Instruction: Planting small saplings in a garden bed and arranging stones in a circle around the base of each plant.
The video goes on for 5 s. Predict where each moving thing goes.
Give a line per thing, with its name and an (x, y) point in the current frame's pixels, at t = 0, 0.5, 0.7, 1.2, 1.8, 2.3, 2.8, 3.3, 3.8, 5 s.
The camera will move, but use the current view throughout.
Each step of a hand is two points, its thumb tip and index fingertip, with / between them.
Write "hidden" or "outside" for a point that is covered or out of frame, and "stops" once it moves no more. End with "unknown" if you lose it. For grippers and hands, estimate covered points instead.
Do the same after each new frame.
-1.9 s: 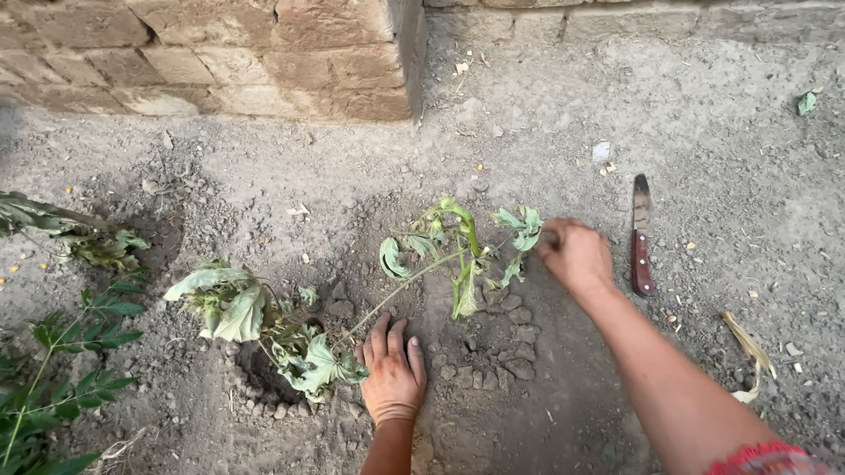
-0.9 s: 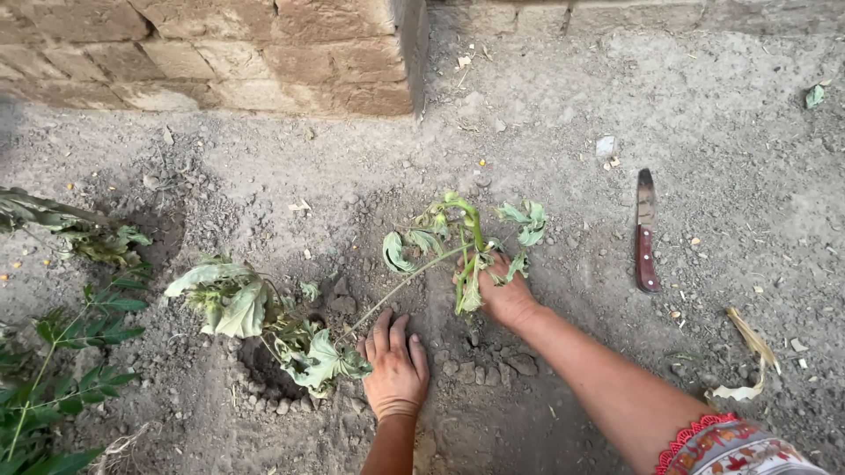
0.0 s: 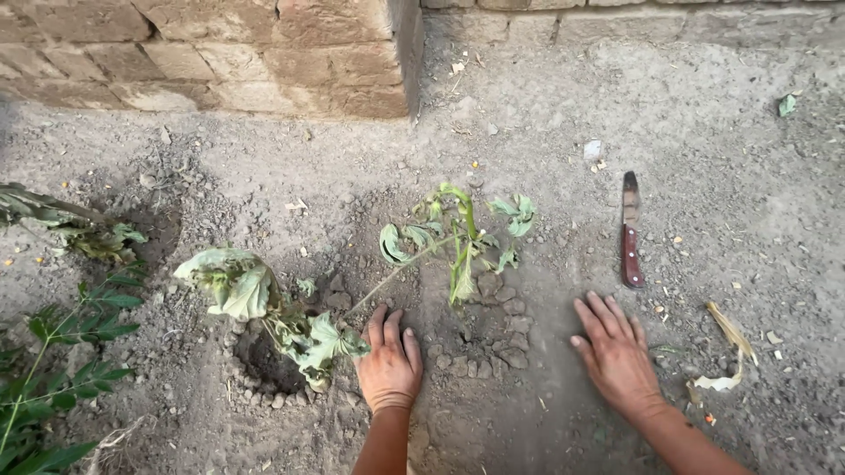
small grey pebble: hidden hidden hidden hidden hidden hidden (374, 363) (404, 345) hidden (434, 326)
left hand: (408, 332)/(396, 313) (426, 307)/(422, 297) (415, 293)/(417, 289) (384, 367)/(384, 359) (384, 372)/(374, 370) (383, 370)/(378, 361) (384, 369)/(375, 362) (411, 351)/(404, 350) (405, 321)/(410, 320) (400, 388)/(395, 374)

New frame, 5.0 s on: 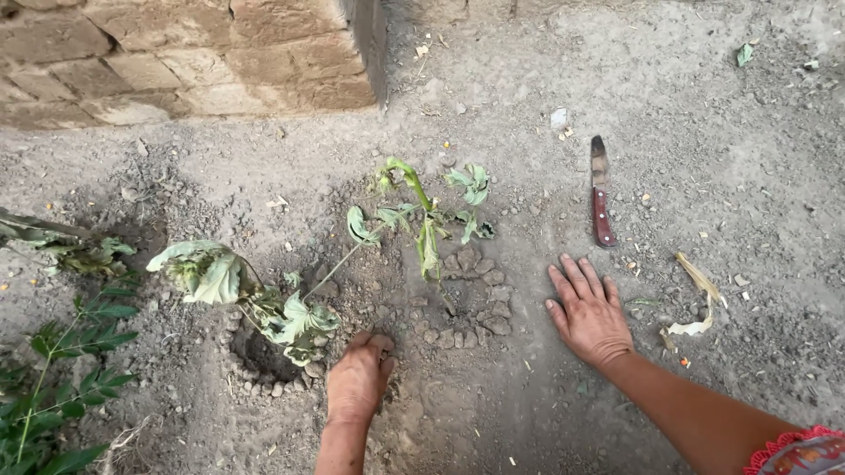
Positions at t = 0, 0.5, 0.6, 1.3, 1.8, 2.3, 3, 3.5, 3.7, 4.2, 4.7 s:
small rounded grey stone: (384, 351) (401, 287) (402, 288) (412, 287) (417, 286) hidden hidden hidden hidden (415, 287) (416, 290)
left hand: (392, 363)/(386, 351) (401, 294)/(400, 291) (402, 290)/(399, 288) (414, 296)/(411, 290) (421, 291)/(409, 281) (430, 308)/(423, 290) (417, 308)/(414, 300) (427, 300)/(437, 291) (419, 301)/(436, 284) (410, 296)/(411, 286) (415, 298)/(413, 290)

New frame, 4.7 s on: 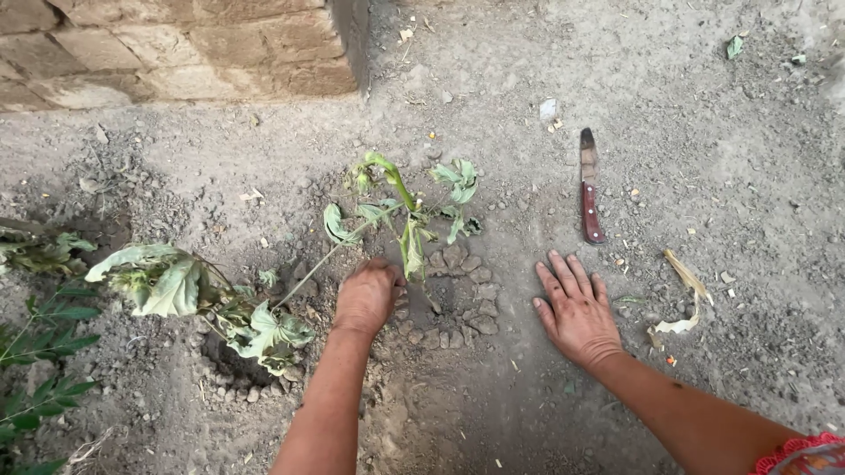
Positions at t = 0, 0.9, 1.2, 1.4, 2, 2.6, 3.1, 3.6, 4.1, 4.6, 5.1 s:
small dusty stone: hidden hidden (329, 369) (327, 370) (372, 284) (389, 281) (403, 279) stops
left hand: (399, 297)/(397, 288) (317, 376)/(323, 373) (339, 374)/(329, 366) (337, 375)/(329, 366) (383, 286)/(374, 284) (383, 276)/(388, 268) (375, 303)/(375, 296) (320, 391)/(323, 377) (334, 378)/(333, 371) (390, 274)/(390, 267) (382, 268)/(385, 256)

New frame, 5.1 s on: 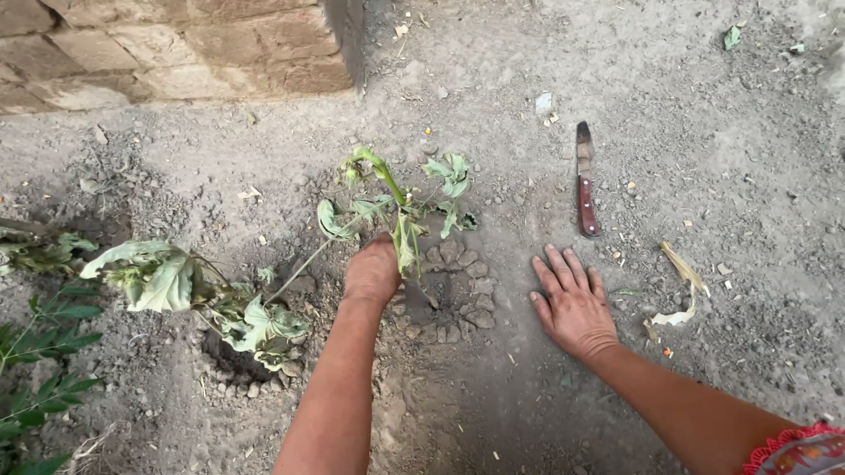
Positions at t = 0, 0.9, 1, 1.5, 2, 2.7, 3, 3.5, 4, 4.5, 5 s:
left hand: (381, 264)/(383, 252) (353, 358)/(350, 348) (355, 363)/(349, 350) (372, 329)/(371, 331) (397, 303)/(394, 303) (362, 320)/(360, 319) (366, 350)/(359, 348) (375, 315)/(371, 319) (396, 291)/(388, 294) (397, 290)/(387, 292) (379, 296)/(372, 297)

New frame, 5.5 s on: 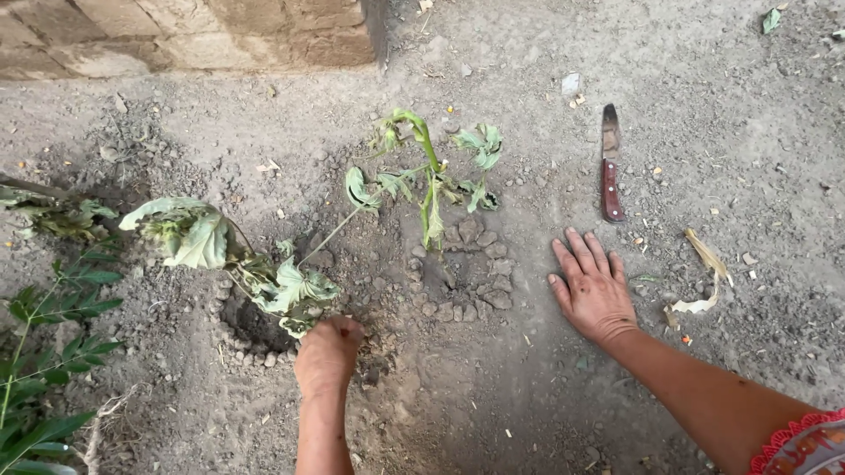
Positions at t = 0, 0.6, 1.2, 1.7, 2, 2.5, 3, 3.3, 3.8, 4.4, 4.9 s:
left hand: (358, 327)/(353, 333) (368, 294)/(360, 297) (383, 285)/(374, 279) (385, 302)/(377, 291) (381, 297)/(374, 298) (411, 292)/(410, 298) (396, 289)/(394, 295) (358, 302)/(354, 301) (374, 317)/(370, 313) (408, 306)/(406, 310) (419, 299)/(415, 302)

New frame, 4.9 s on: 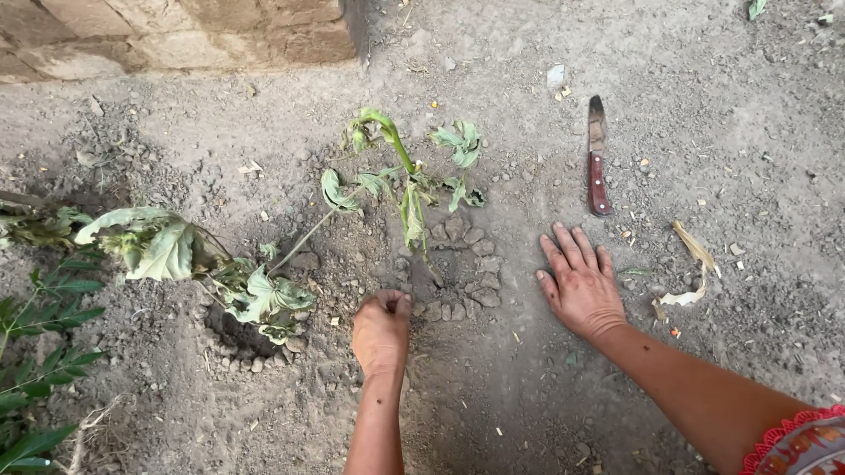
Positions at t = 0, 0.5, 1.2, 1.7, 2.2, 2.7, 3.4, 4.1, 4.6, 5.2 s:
small grey pebble: hidden hidden hidden hidden (344, 322) (346, 315) (418, 316) hidden hidden hidden
left hand: (405, 298)/(402, 301) (360, 298)/(361, 300) (357, 318)/(354, 304) (365, 317)/(358, 318) (354, 318)/(351, 314) (353, 310)/(352, 312) (426, 311)/(419, 312) (353, 319)/(351, 315) (362, 347)/(355, 344) (390, 322)/(387, 324)

